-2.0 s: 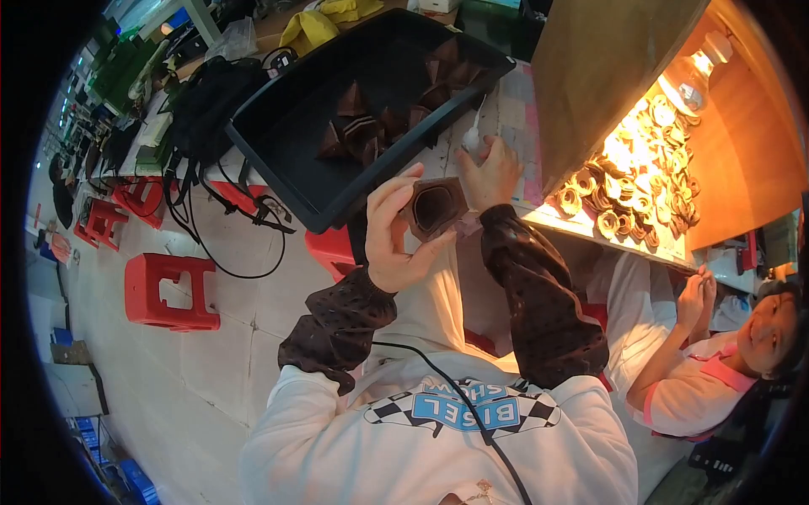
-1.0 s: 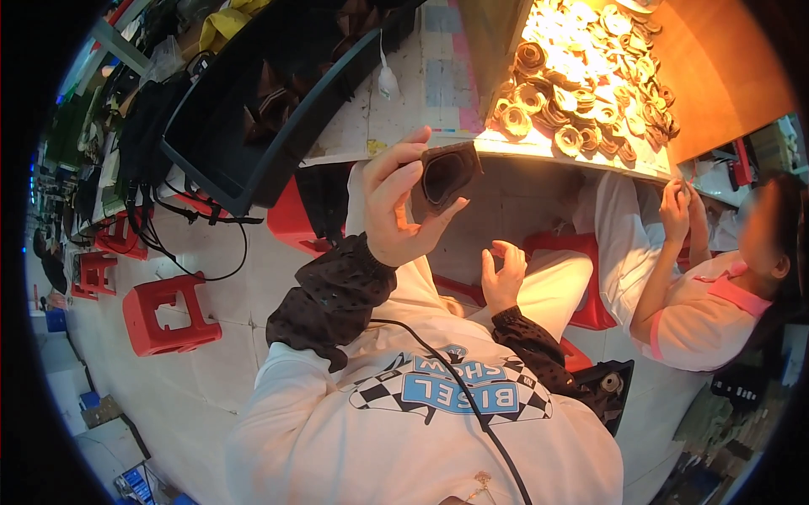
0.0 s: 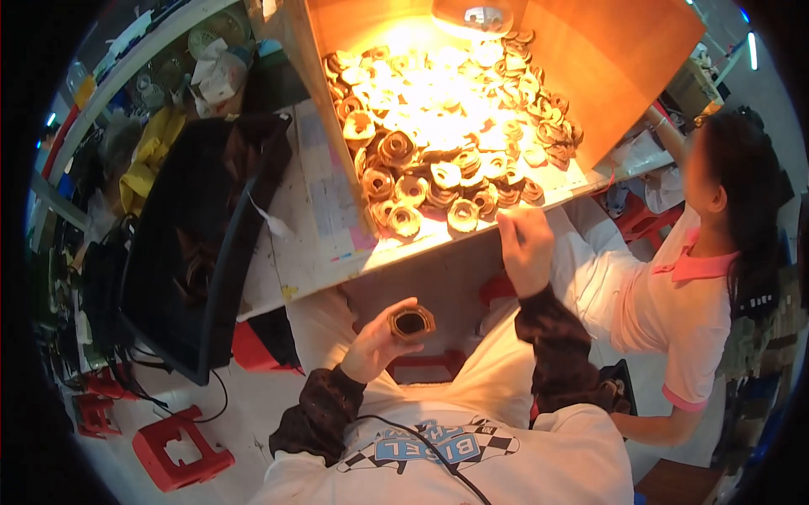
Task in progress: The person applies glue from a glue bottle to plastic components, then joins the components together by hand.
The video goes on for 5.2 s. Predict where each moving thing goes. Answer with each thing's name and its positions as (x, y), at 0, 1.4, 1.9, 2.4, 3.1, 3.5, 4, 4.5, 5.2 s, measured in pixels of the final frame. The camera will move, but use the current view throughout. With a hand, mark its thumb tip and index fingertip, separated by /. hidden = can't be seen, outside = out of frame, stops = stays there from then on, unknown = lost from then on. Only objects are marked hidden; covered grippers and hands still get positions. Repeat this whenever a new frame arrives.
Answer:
brown faceted plastic cone: (411, 323) (399, 334) (393, 332) hidden hidden (385, 323) (391, 335) (402, 352) (402, 355)
tan layered plastic ring: (445, 174) (445, 174) (445, 174) (443, 166) (421, 200) (402, 208) (409, 298) (401, 351) (401, 355)
left hand: (386, 322)/(414, 303) (376, 335)/(404, 315) (370, 332)/(397, 312) unknown
right hand: (504, 218)/(506, 220) (444, 155)/(460, 160) (463, 162)/(456, 154) (442, 174)/(439, 158) (421, 202)/(417, 192) (422, 221)/(420, 207) (434, 308)/(427, 299) (421, 374)/(411, 355) (421, 373)/(408, 358)

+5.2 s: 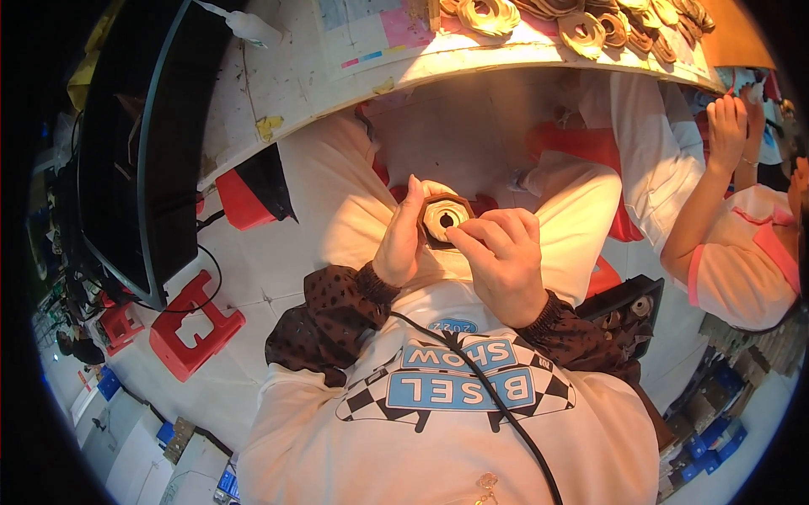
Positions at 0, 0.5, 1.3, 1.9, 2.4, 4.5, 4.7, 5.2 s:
brown faceted plastic cone: (445, 218) (445, 218) (447, 218) (449, 218) (454, 224) (435, 209) (429, 196) (429, 199)
tan layered plastic ring: (445, 220) (445, 220) (447, 219) (450, 220) (455, 229) (436, 215) (430, 198) (430, 204)
left hand: (408, 177)/(455, 197) (408, 177)/(456, 198) (414, 178)/(457, 199) (445, 198)/(458, 202) (451, 207)/(465, 197) (427, 189)/(442, 182) (420, 181)/(435, 171) (419, 186)/(428, 178)
right hand: (471, 252)/(458, 230) (472, 252)/(457, 230) (472, 250)/(458, 229) (466, 251)/(458, 231) (475, 216)/(476, 215) (444, 208)/(452, 217) (419, 216)/(425, 221) (418, 207)/(434, 201)

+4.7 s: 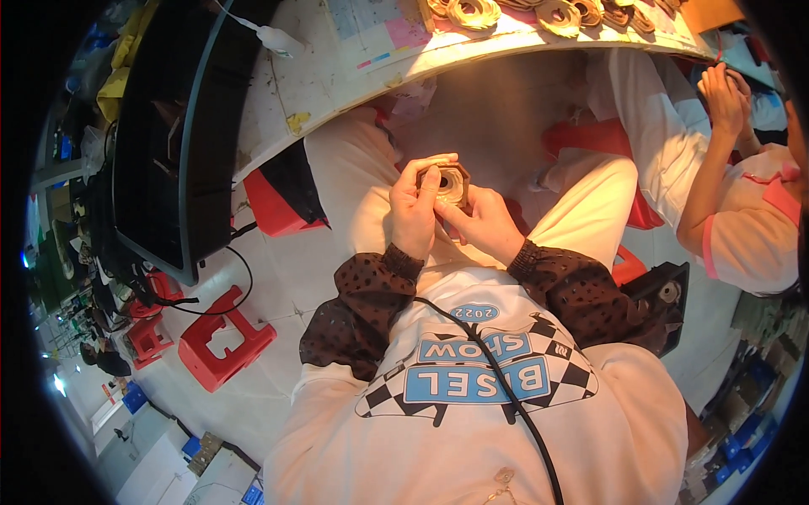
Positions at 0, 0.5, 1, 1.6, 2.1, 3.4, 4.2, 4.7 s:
brown faceted plastic cone: (446, 186) (447, 190) (441, 185) (442, 194) (439, 193) (446, 208) (492, 209) (612, 332)
tan layered plastic ring: (446, 184) (448, 190) (441, 185) (439, 194) (439, 193) (446, 208) (492, 209) (615, 330)
left hand: (436, 170)/(449, 161) (436, 176)/(444, 169) (420, 176)/(437, 173) (421, 176)/(442, 167) (402, 182)/(445, 169) (412, 170)/(451, 190) (478, 180)/(502, 165) (507, 201)/(510, 201)
right hand: (439, 205)/(445, 211) (438, 199)/(453, 194) (430, 189)/(449, 188) (442, 162)/(447, 196) (452, 174)/(447, 195) (457, 203)/(475, 213) (503, 209)/(511, 216) (624, 339)/(614, 343)

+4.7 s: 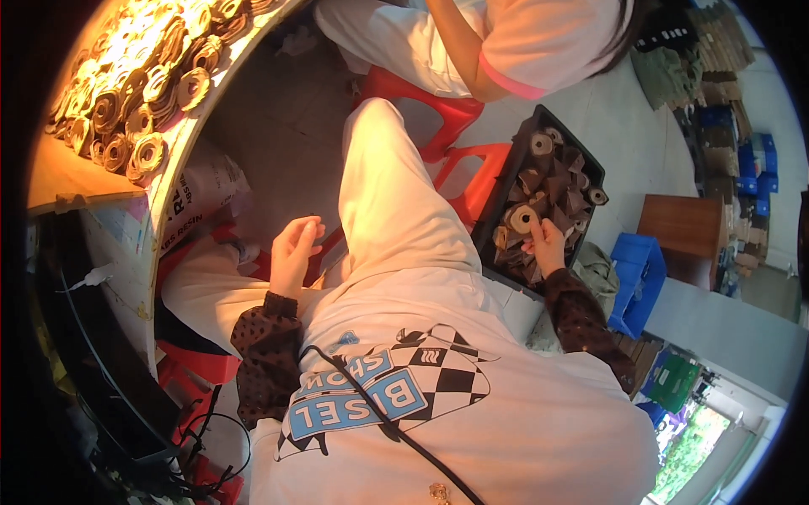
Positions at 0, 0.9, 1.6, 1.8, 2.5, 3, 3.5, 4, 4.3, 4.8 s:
white glue bottle with long nozzle: (99, 275) (99, 275) (99, 275) (99, 275) (97, 271) (131, 301) (221, 248) (289, 223) (279, 226) (260, 241)
brown faceted plastic cone: hidden (112, 382) (110, 357) (108, 360) (95, 413) (155, 350) (233, 269) (271, 279) (279, 276) (290, 278)
left hand: (312, 224)/(319, 220) (250, 259)/(248, 244) (109, 369)/(105, 366) (109, 369)/(104, 361) (103, 426)/(85, 408) (178, 376)/(145, 330) (215, 309)/(234, 254) (235, 298)/(260, 263) (241, 290)/(270, 260) (250, 288)/(282, 262)
right hand: (537, 218)/(534, 228) (425, 189)/(437, 199) (132, 257)/(122, 237) (121, 258)/(112, 235) (119, 258)/(113, 239) (164, 263)/(164, 260) (258, 235)/(253, 221) (318, 213)/(318, 200) (306, 203)/(315, 204) (287, 213)/(296, 217)

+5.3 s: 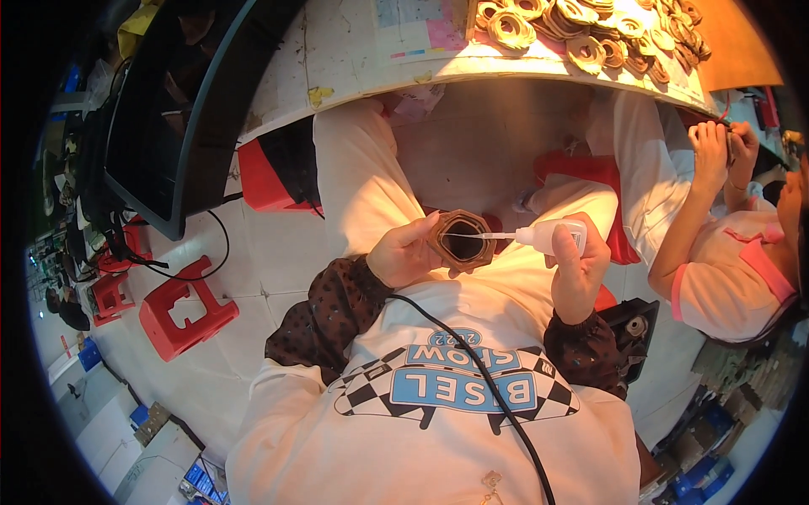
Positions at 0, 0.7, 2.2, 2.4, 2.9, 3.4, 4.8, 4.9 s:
white glue bottle with long nozzle: (554, 236) (548, 236) (553, 226) (539, 216) (523, 201) (477, 147) (373, 7) (373, 6)
brown faceted plastic cone: (463, 241) (461, 240) (458, 234) (450, 228) (428, 221) (363, 215) (300, 152) (299, 150)
left hand: (432, 209)/(475, 225) (428, 206)/(476, 224) (422, 205)/(472, 220) (416, 203)/(460, 216) (400, 196)/(434, 207) (342, 190)/(366, 205) (303, 197)/(290, 117) (303, 196)/(288, 116)
right hand: (559, 228)/(551, 235) (554, 228)/(545, 236) (564, 217)/(546, 225) (553, 204)/(537, 214) (537, 196)/(511, 193) (459, 157)/(445, 142) (365, 24)/(379, 5) (364, 25)/(380, 5)

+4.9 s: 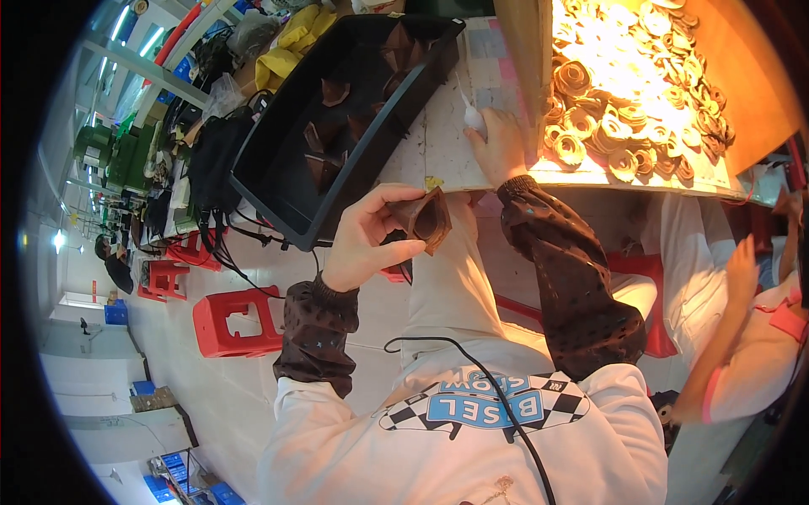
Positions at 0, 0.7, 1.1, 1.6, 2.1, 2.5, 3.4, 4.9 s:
brown faceted plastic cone: (423, 217) (416, 194) (423, 180) (403, 171) (350, 215) (335, 226) (485, 218) (505, 213)
left hand: (421, 247)/(419, 193) (417, 232)/(405, 170) (428, 220)/(407, 154) (427, 211)/(393, 148) (379, 238)/(339, 185) (369, 253)/(322, 199) (467, 258)/(471, 179) (501, 259)/(492, 182)
right hand: (467, 132)/(479, 117) (466, 141)/(490, 102) (512, 227)/(531, 196) (514, 199)/(517, 188) (397, 123)/(400, 118) (426, 157)/(430, 155) (520, 300)/(525, 298) (531, 302)/(539, 297)

